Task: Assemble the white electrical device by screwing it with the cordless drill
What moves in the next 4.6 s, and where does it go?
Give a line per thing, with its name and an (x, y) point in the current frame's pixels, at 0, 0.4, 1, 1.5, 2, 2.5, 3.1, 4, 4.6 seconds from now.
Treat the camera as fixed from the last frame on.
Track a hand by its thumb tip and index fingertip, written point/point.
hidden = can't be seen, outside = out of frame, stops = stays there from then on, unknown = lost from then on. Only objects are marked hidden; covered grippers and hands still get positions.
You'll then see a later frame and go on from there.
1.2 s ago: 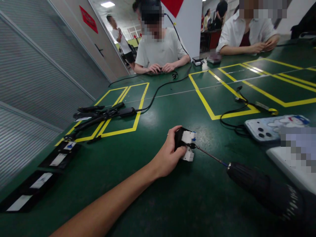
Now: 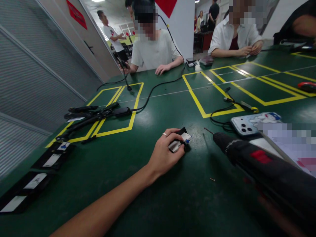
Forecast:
black cordless drill: hidden (204, 139) (198, 134) (202, 137) stops
white electrical device with black housing: (180, 141) (169, 147) (167, 148) (166, 150) (168, 153) (169, 155) (170, 157) stops
small screw: (213, 180) (213, 180) (213, 180) hidden hidden hidden (167, 163) stops
left hand: (183, 146)/(185, 142) (173, 152)/(174, 149) (170, 150)/(170, 151) (171, 154)/(170, 152) (171, 158)/(171, 152) (174, 160)/(172, 155) (174, 161)/(173, 158) (173, 163)/(174, 157) (173, 164)/(174, 158)

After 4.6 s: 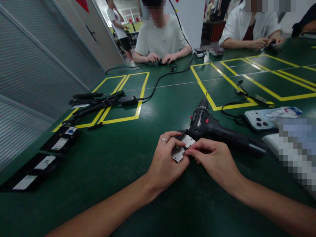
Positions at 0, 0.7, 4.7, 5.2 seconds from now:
white electrical device with black housing: (183, 147) (181, 146) (176, 133) (180, 138)
left hand: (184, 153)/(186, 148) (187, 150)/(186, 149) (178, 131)/(174, 123) (180, 135)/(179, 128)

